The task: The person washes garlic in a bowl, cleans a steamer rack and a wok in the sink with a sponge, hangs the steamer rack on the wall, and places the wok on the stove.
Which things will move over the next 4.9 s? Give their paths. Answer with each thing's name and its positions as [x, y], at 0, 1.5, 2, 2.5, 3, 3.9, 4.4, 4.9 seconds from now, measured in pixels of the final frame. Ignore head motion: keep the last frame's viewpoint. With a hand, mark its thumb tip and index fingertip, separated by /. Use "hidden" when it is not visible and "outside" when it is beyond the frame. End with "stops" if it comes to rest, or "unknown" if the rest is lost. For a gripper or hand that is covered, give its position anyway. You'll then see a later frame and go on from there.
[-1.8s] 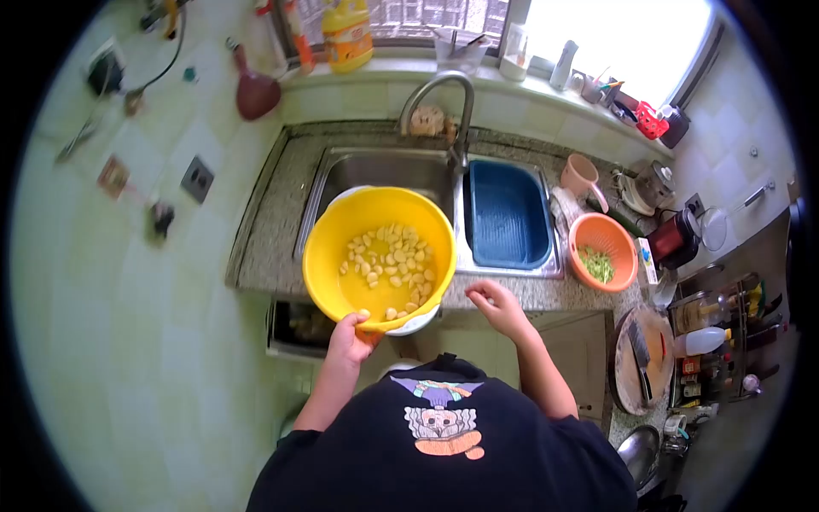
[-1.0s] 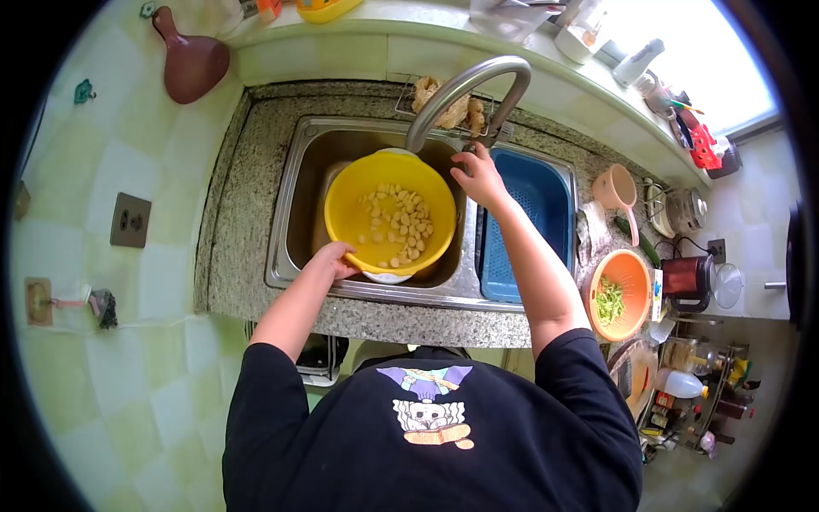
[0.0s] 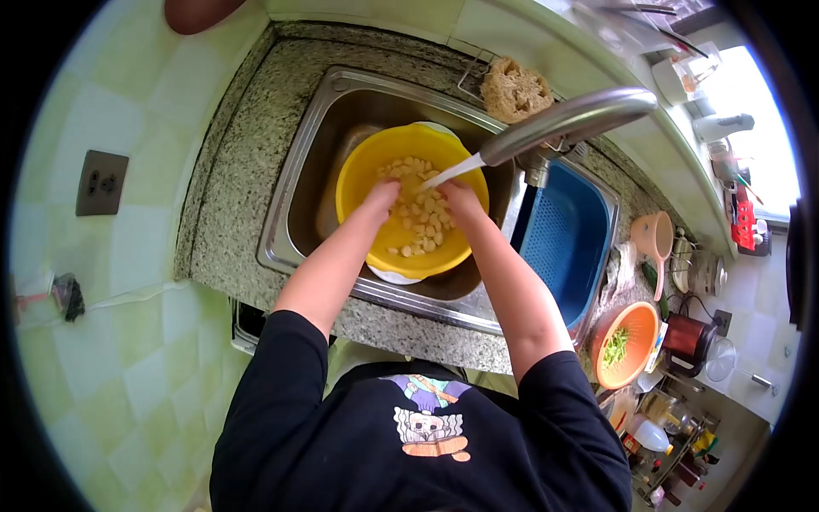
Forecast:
peeled garlic cloves: [418, 209] [405, 198] [404, 202] [408, 201] [407, 202] [407, 213] [414, 205] [401, 208]
left hand: [403, 183]/[407, 180] [405, 193]/[402, 186] [411, 198]/[406, 189] [378, 181]/[368, 172] [398, 235]/[402, 217] [395, 208]/[386, 188] [398, 184]/[407, 182] [378, 167]/[379, 158]
right hand: [439, 183]/[435, 181] [411, 182]/[401, 181] [419, 185]/[411, 188] [384, 211]/[382, 187] [405, 245]/[406, 216] [404, 198]/[406, 178] [423, 187]/[416, 186] [413, 162]/[416, 149]

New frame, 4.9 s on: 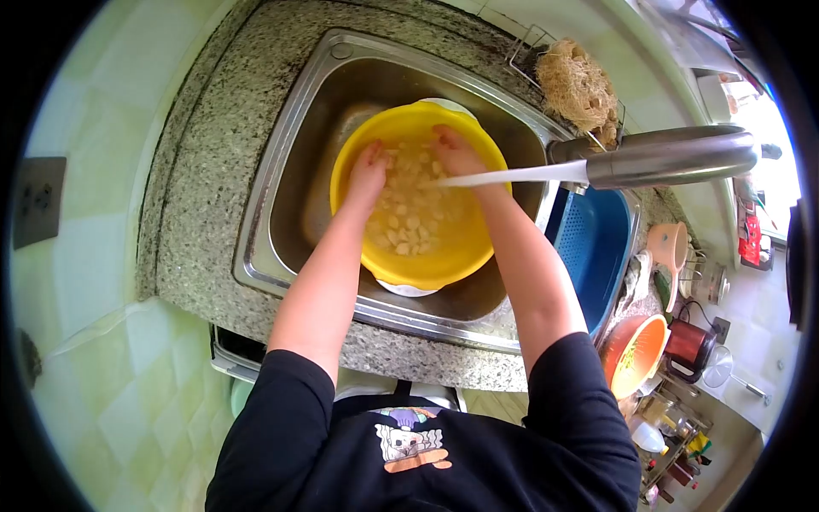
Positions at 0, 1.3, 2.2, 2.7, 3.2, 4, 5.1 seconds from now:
yellow plastic bowl: [420, 196] [420, 196] [419, 200] [266, 211] [211, 246] stops
peeled garlic cloves: [409, 205] [422, 205] [413, 212] [279, 214] [203, 256] [203, 256] hidden
left hand: [385, 154]/[385, 143] [416, 220]/[424, 206] [322, 219]/[310, 180] [157, 258]/[141, 225] [172, 326]/[167, 305] [439, 399]/[467, 393] [518, 460]/[503, 459]
right hand: [427, 150]/[430, 134] [444, 227]/[442, 201] [493, 183]/[499, 177] [395, 169]/[413, 164] [291, 260]/[292, 209] [517, 402]/[510, 362] [509, 488]/[506, 476]

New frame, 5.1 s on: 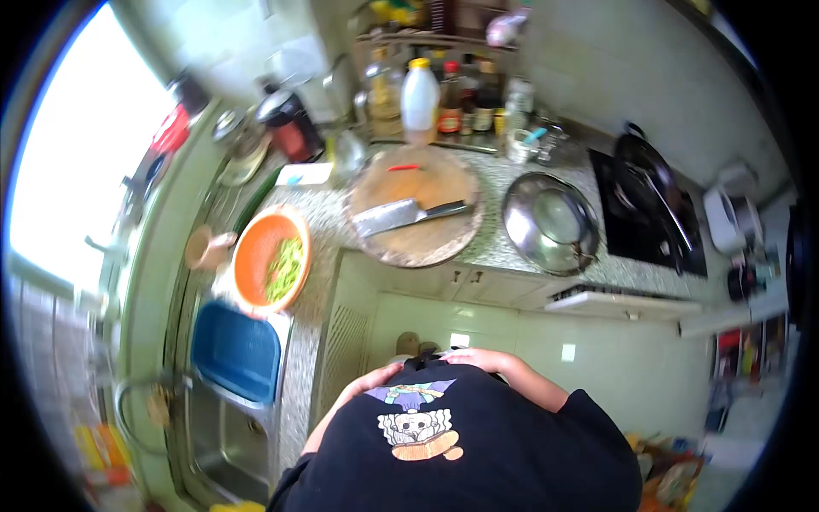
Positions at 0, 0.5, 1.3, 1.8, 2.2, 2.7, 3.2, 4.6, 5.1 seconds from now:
black wok: [644, 177] [644, 177] [644, 177] [644, 177] [644, 177] [644, 177] [644, 177] [667, 187] [613, 267]
perforated metal steamer plate: hidden [636, 186] [636, 186] [636, 186] [636, 186] [636, 186] [636, 186] [662, 196] [603, 272]
wire steamer stand: hidden hidden hidden hidden [638, 185] [638, 185] [638, 185] [665, 196] [611, 277]
long metal spatula: [665, 211] [665, 211] [665, 211] [665, 211] [663, 204] [709, 233] [701, 267] hidden hidden
left hand: [402, 365]/[413, 372] [432, 349]/[435, 347] unknown
right hand: [450, 363]/[439, 364] [491, 374]/[487, 372] unknown

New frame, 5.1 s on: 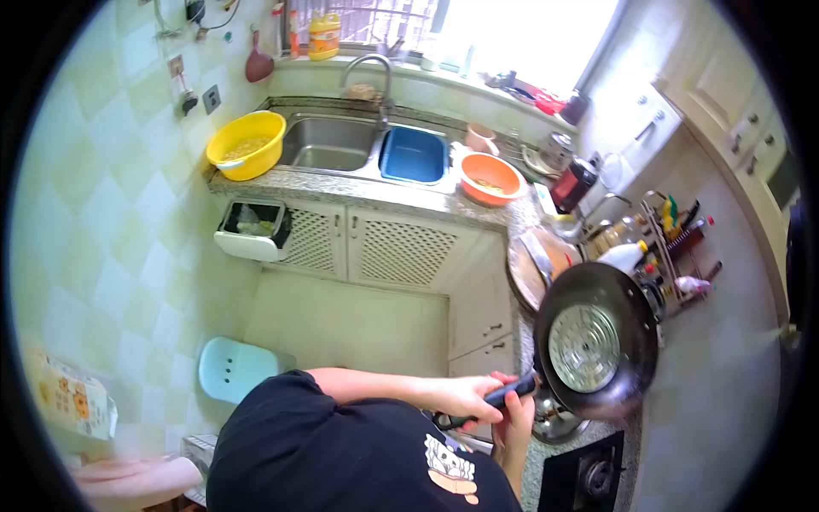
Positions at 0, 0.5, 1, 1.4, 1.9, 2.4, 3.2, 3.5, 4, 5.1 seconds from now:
yellow plastic bowl: [246, 145] [246, 145] [246, 145] [246, 145] [252, 135] [275, 110] [281, 105] stops
peeled garlic cloves: [246, 148] [246, 148] [246, 148] [246, 148] [254, 142] [278, 113] stops
black wok: [595, 342] [369, 166] [340, 130] [337, 133] [334, 147] stops
perforated metal steamer plate: [584, 348] [366, 176] [339, 138] [337, 138] [331, 149] stops
wire steamer stand: [586, 347] [363, 168] [340, 128] [336, 128] [328, 137] [330, 131] [330, 131] [331, 141] [334, 120] [250, 151]
tan loofah sponge: [362, 92] [362, 92] [362, 92] [362, 92] [362, 92] [362, 92] [362, 92] [356, 93] [360, 119] [350, 145]
left hand: [501, 421]/[505, 412] [351, 221]/[350, 221] [345, 152]/[341, 155] [323, 157]/[324, 161] [242, 151]/[256, 154] [268, 123]/[278, 125] [339, 132]/[342, 136] [335, 159]/[335, 153] [324, 126]/[327, 126] [247, 149]/[245, 154]
right hand: [514, 393]/[508, 378] [342, 213]/[337, 216] [335, 150]/[331, 155] [328, 152]/[324, 154] [317, 171]/[318, 175] [333, 151]/[338, 154] [361, 106]/[365, 95] [356, 91]/[357, 81] [352, 117]/[358, 112] [346, 137]/[352, 135]

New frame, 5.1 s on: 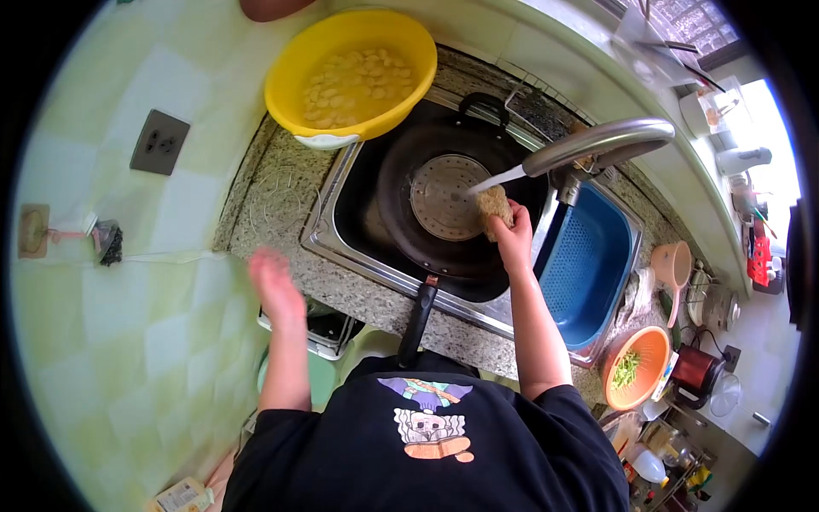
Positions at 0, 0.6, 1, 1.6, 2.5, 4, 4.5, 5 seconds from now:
perforated metal steamer plate: [452, 197] [462, 197] [459, 194] [470, 206] [468, 211] [436, 191] [448, 214] [480, 223]
tan loofah sponge: [493, 209] [485, 202] [457, 212] [440, 191] hidden [434, 206] [461, 213] [538, 229]
left hand: [273, 253]/[275, 241] [433, 183]/[428, 191] [435, 176]/[441, 179] [427, 197]/[448, 195] [421, 188]/[433, 189] [398, 195]/[420, 188] [411, 202]/[466, 210] [436, 199]/[452, 201]
right hand: [492, 217]/[503, 205] [484, 217]/[505, 191] [459, 229]/[477, 199] [455, 207]/[451, 188] [500, 214]/[499, 203] [442, 239]/[429, 218] [449, 243]/[468, 202] [526, 222]/[536, 215]

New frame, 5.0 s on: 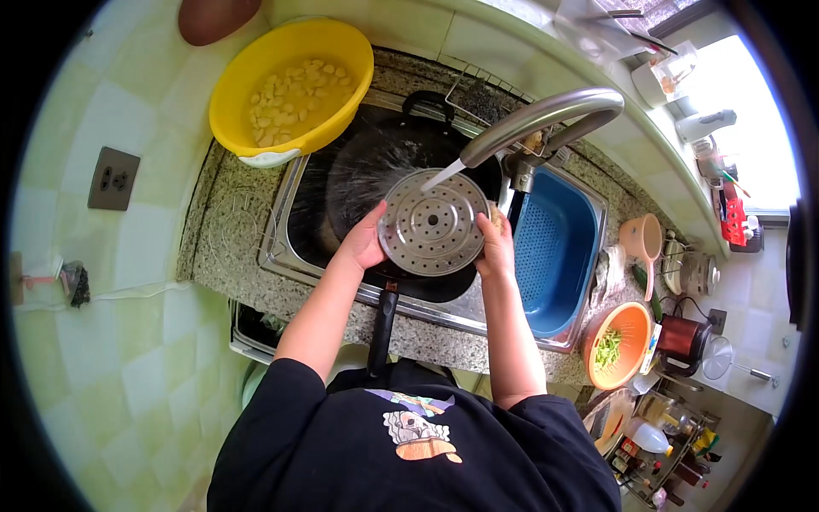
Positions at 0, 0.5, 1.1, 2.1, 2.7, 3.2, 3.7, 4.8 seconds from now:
perforated metal steamer plate: [433, 221] [407, 212] [385, 201] [444, 198] [345, 215] [424, 276] [711, 366] hidden
tan loofah sponge: [495, 220] [397, 188] [403, 226] [521, 277] stops
left hand: [384, 203]/[402, 203] [360, 203]/[372, 195] [342, 203]/[370, 195] [413, 200]/[416, 204] [359, 213]/[331, 177] [339, 274]/[331, 234] [425, 273]/[423, 251] unknown
right hand: [480, 215]/[490, 207] [392, 216]/[379, 192] [416, 235]/[399, 211] [476, 212]/[477, 201] [399, 236]/[400, 232] [462, 297]/[460, 300] [679, 347]/[683, 336] unknown

